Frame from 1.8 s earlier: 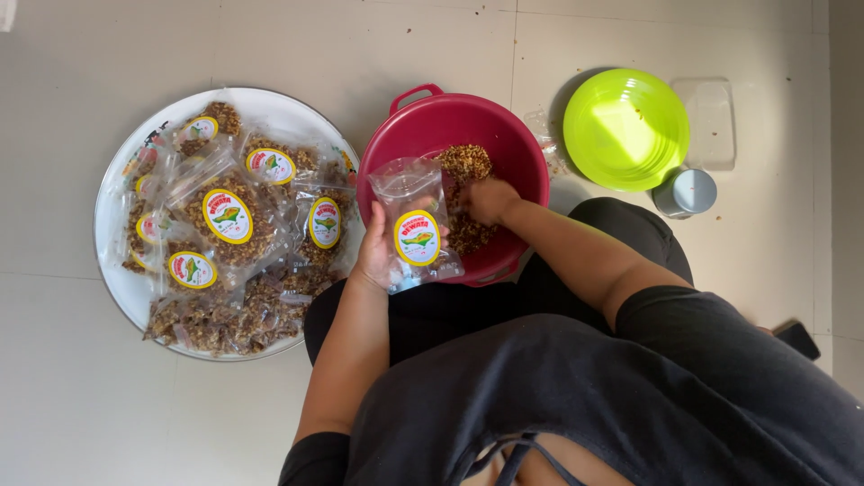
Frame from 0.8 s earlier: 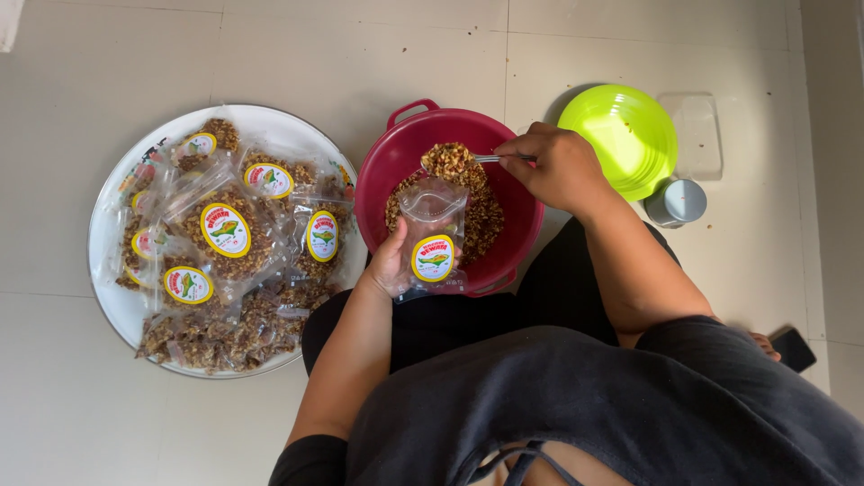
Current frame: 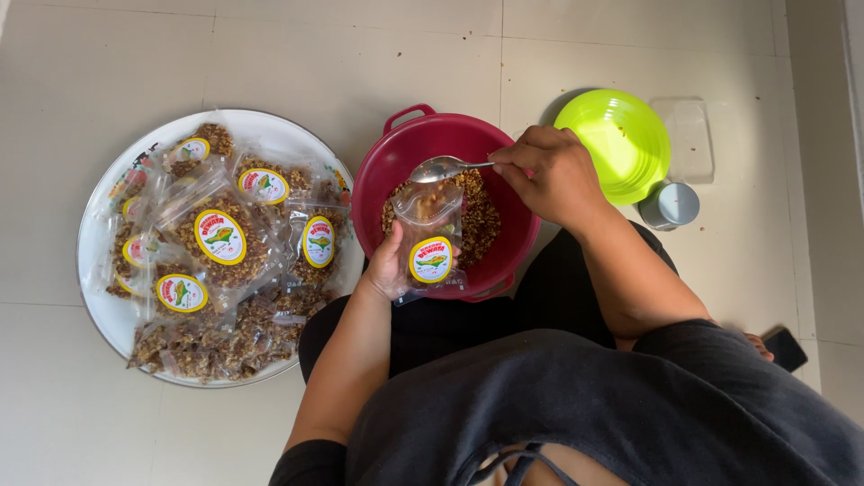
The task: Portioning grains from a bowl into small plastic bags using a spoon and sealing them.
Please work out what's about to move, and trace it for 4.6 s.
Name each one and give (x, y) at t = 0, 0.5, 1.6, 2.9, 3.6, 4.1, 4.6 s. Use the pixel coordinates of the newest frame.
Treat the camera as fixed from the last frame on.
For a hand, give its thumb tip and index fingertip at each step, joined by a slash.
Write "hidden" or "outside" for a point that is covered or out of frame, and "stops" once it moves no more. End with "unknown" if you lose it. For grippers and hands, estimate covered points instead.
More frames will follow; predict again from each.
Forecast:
clear zip bag with yellow oval label: (431, 243) (426, 240) (424, 242) (428, 245) (421, 238) (409, 235) (418, 240)
metal spoon: (470, 166) hidden (460, 204) (463, 175) (478, 158) hidden hidden
left hand: (392, 218)/(449, 219) (389, 223)/(440, 218) (389, 225)/(437, 217) (394, 227)/(439, 220) (382, 222)/(434, 218) (369, 218)/(424, 209) (382, 228)/(423, 215)
right hand: (498, 164)/(494, 160) (482, 188)/(477, 180) (460, 208)/(456, 206) (486, 177)/(479, 172) (495, 159)/(496, 158) (491, 222)/(493, 226) (456, 236)/(451, 235)

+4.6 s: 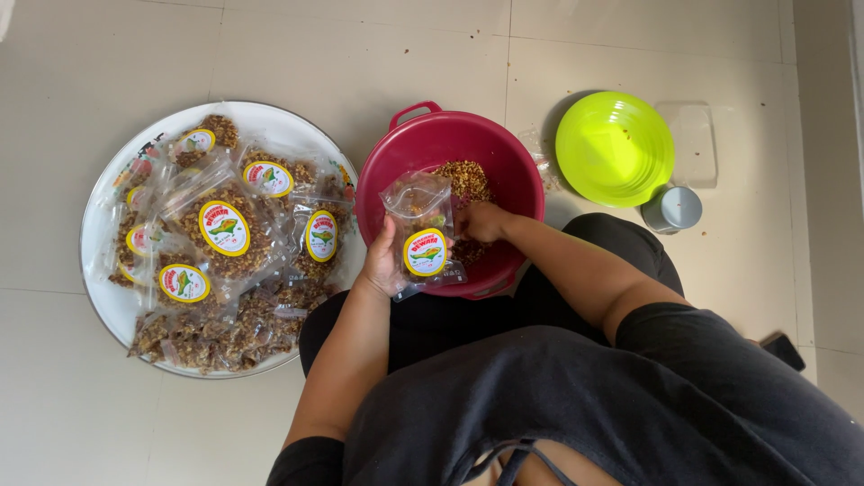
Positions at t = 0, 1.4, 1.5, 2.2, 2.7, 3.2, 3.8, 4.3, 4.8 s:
metal spoon: hidden (471, 173) (471, 172) hidden hidden (462, 217) (481, 170) (476, 164) (468, 175)
left hand: (388, 224)/(429, 211) (402, 226)/(446, 220) (404, 226)/(446, 220) (399, 224)/(444, 217) (396, 222)/(440, 215) (391, 224)/(433, 213) (399, 231)/(444, 223) stops
right hand: (460, 234)/(456, 233) (494, 172)/(488, 167) (494, 172)/(488, 168) (490, 178)/(486, 172) (456, 212)/(457, 212) (467, 216)/(457, 216) (501, 167)/(485, 165) (496, 164)/(485, 158) (491, 172)/(482, 168)

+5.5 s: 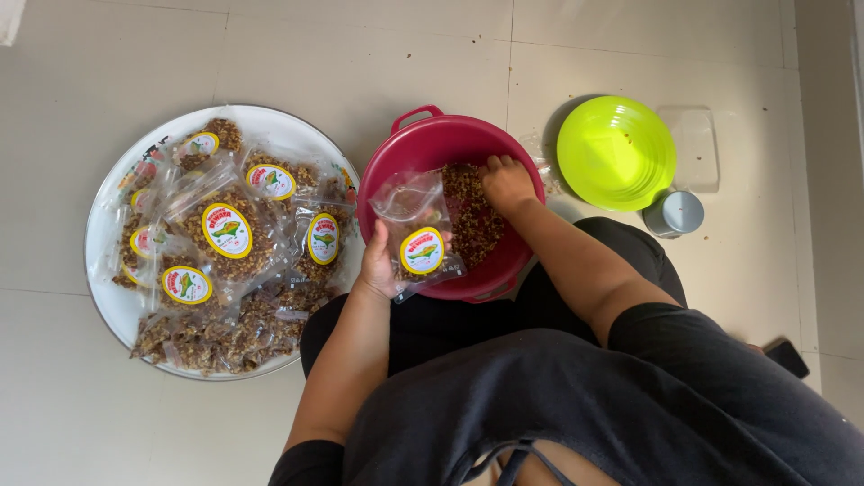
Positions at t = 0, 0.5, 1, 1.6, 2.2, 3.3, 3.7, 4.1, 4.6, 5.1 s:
clear zip bag with yellow oval label: (419, 236) (417, 235) (419, 236) (434, 242) (433, 244) (403, 231) (415, 237) (419, 237) (434, 241) (434, 246)
metal spoon: (463, 219) (461, 237) (453, 229) (476, 165) (467, 174) hidden hidden (459, 206) (481, 160) (469, 177)
left hand: (372, 221)/(432, 212) (371, 220)/(428, 207) (374, 221)/(431, 212) (401, 226)/(443, 222) (399, 225)/(444, 219) (352, 222)/(411, 202) (372, 226)/(417, 204) (377, 223)/(428, 213) (401, 227)/(439, 217) (400, 227)/(444, 218)
right hand: (490, 175)/(488, 174) (474, 233)/(467, 236) (464, 225)/(455, 227) (494, 167)/(485, 163) (488, 174)/(476, 170) (488, 219)/(490, 223) (461, 248)/(451, 249) (471, 208)/(461, 206) (501, 164)/(493, 159) (489, 177)/(481, 173)

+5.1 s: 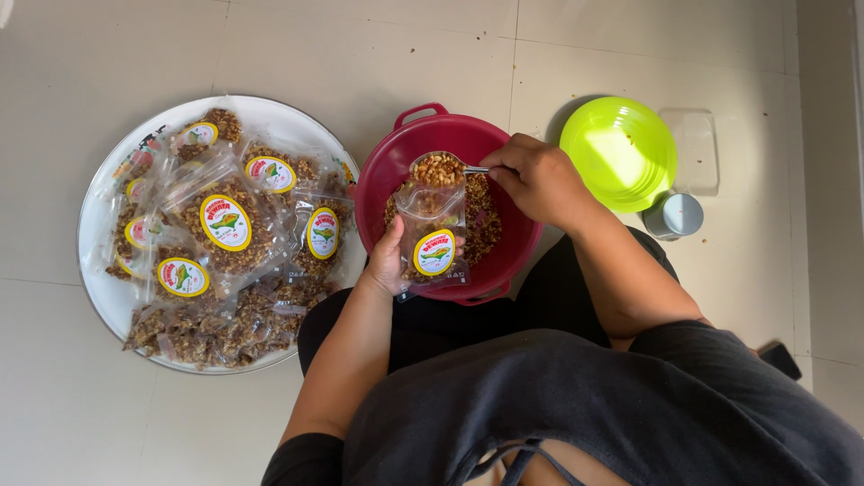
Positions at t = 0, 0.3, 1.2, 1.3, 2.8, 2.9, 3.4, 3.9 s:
clear zip bag with yellow oval label: (433, 239) (433, 238) (438, 235) (439, 236) (458, 256) (457, 252) (448, 250) (451, 248)
metal spoon: (471, 170) (467, 172) (488, 220) (489, 209) hidden hidden hidden hidden
left hand: (400, 219)/(444, 211) (397, 218)/(445, 214) (434, 231)/(444, 228) (433, 232)/(444, 230) (447, 235)/(464, 234) (441, 232)/(448, 232) (444, 225)/(441, 220) (427, 218)/(433, 217)
right hand: (491, 170)/(483, 166) (485, 172)/(481, 168) (498, 210)/(497, 212) (487, 183)/(487, 186) (457, 221)/(457, 218) (456, 221)/(457, 218) (434, 229)/(437, 216) (442, 219)/(445, 213)

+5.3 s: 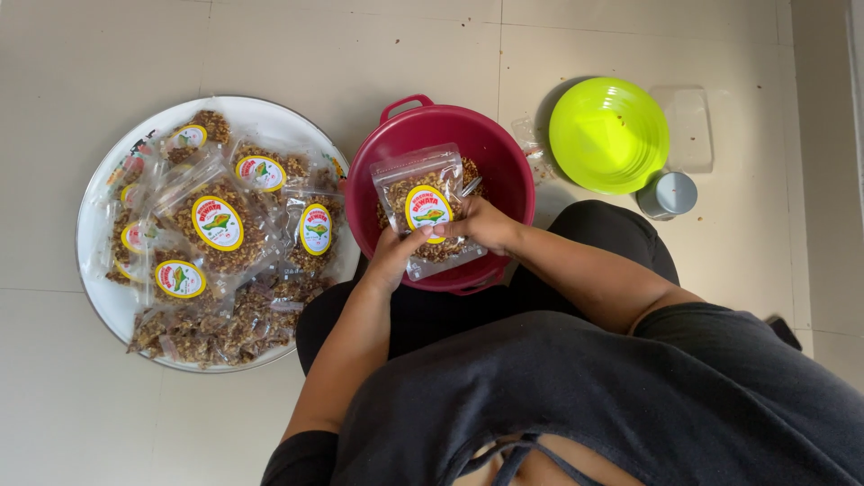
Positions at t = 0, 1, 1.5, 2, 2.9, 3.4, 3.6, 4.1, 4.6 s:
clear zip bag with yellow oval label: (428, 211) (447, 243) (452, 244) (452, 242) (447, 210) (463, 213) (457, 215) (443, 215) (440, 221)
left hand: (441, 225)/(434, 211) (452, 226)/(449, 228) (447, 217)/(444, 229) (442, 219)/(443, 226) (450, 232)/(440, 203) (473, 250)/(451, 208) (467, 250)/(442, 208) (452, 242)/(438, 219) (446, 234)/(439, 223)
right hand: (428, 233)/(426, 220) (433, 216)/(435, 225) (436, 210)/(446, 226) (438, 207)/(442, 218) (448, 203)/(446, 206) (458, 249)/(466, 236) (453, 246)/(459, 234) (449, 240)/(451, 232) (439, 235)/(440, 237)

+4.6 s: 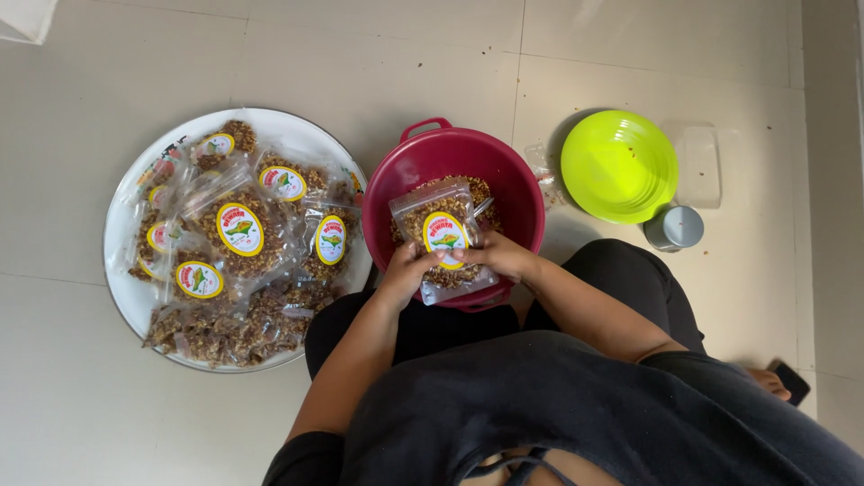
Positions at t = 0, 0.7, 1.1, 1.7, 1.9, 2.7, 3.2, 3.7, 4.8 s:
clear zip bag with yellow oval label: (445, 240) (448, 252) (452, 260) (454, 269) (458, 270) (460, 270) (464, 265) (468, 248) (455, 233)
left hand: (450, 253)/(445, 241) (452, 245)/(450, 241) (454, 248)/(448, 249) (454, 246)/(450, 252) (456, 246)/(451, 254) (446, 237)/(447, 236) (456, 249)/(460, 253) (466, 255)/(463, 245) (456, 257)/(448, 233)
right hand: (444, 253)/(445, 255) (449, 253)/(450, 257) (445, 254)/(448, 262) (445, 237)/(447, 246) (450, 240)/(452, 247) (454, 228)/(455, 239) (459, 233)/(464, 235) (469, 219)/(473, 227) (454, 235)/(455, 241)

